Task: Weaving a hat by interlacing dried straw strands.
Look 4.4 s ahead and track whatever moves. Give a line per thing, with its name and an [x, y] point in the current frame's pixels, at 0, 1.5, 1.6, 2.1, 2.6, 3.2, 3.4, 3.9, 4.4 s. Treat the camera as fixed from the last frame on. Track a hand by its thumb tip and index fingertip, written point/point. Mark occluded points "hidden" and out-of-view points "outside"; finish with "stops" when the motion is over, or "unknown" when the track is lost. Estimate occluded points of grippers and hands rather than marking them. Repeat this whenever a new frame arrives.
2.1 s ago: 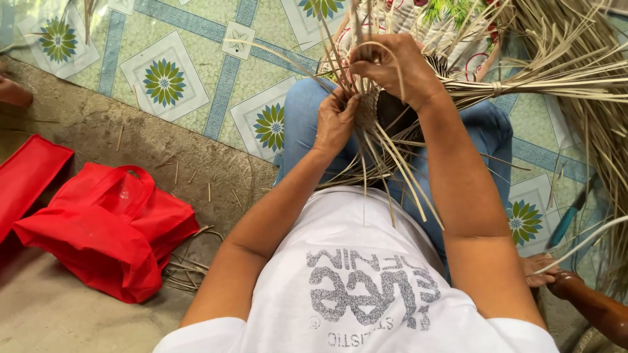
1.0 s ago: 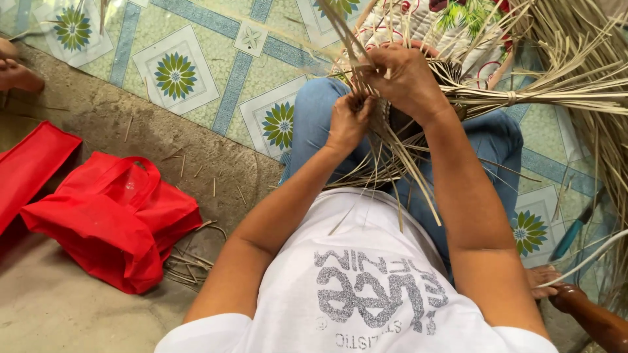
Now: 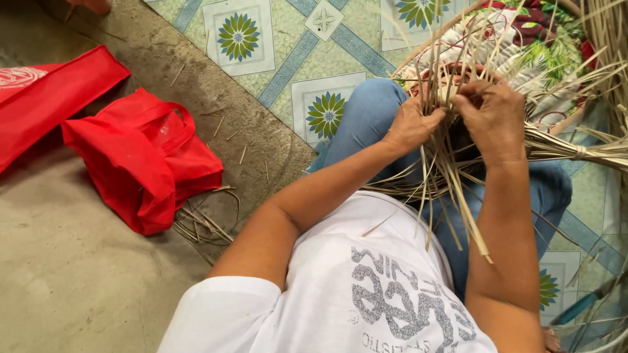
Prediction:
partly woven straw hat on a wooden mold: [453, 110] [470, 108] [469, 107] [465, 97] [485, 110] [483, 113] [485, 114] [486, 118] [492, 116]
left hand: [441, 112]/[443, 109] [459, 107]/[452, 112] [459, 109]/[451, 121] [457, 105]/[452, 76] [471, 114]/[472, 113] [472, 115]/[466, 114] stops
right hand: [458, 98]/[460, 89] [468, 124]/[465, 113] [475, 112]/[474, 104] [497, 85]/[495, 79] [490, 100]/[493, 98] [486, 132]/[493, 128] [489, 131]/[495, 129] [489, 105]/[492, 94] outside

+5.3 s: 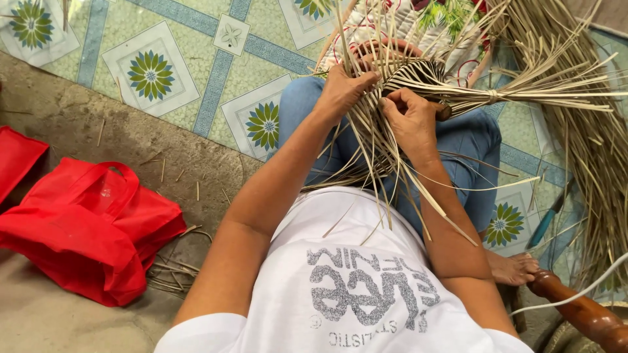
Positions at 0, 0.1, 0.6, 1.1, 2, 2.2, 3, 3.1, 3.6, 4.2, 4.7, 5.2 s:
partly woven straw hat on a wooden mold: [394, 82] [394, 81] [390, 79] [388, 78] [388, 79] [390, 78] [395, 79] [400, 75] [398, 70] [391, 89] [391, 95] [382, 95]
left hand: [376, 78]/[373, 73] [376, 76]/[373, 75] [375, 74]/[370, 69] [374, 73]/[369, 70] [374, 84]/[369, 81] [383, 91]/[370, 86] [384, 94]/[366, 80] [385, 94]/[370, 83] [393, 79]/[369, 64] [393, 105]/[378, 100] [379, 117]/[370, 107] [350, 155]/[350, 141]
right hand: [383, 103]/[385, 104] [383, 103]/[386, 105] [372, 105]/[384, 104] [366, 110]/[385, 105] [376, 121]/[382, 115] [372, 136]/[374, 131] [436, 83]/[438, 92] [436, 86]/[441, 92] [446, 67]/[448, 75] [433, 97]/[436, 104] [353, 156]/[367, 125] [375, 152]/[382, 141]

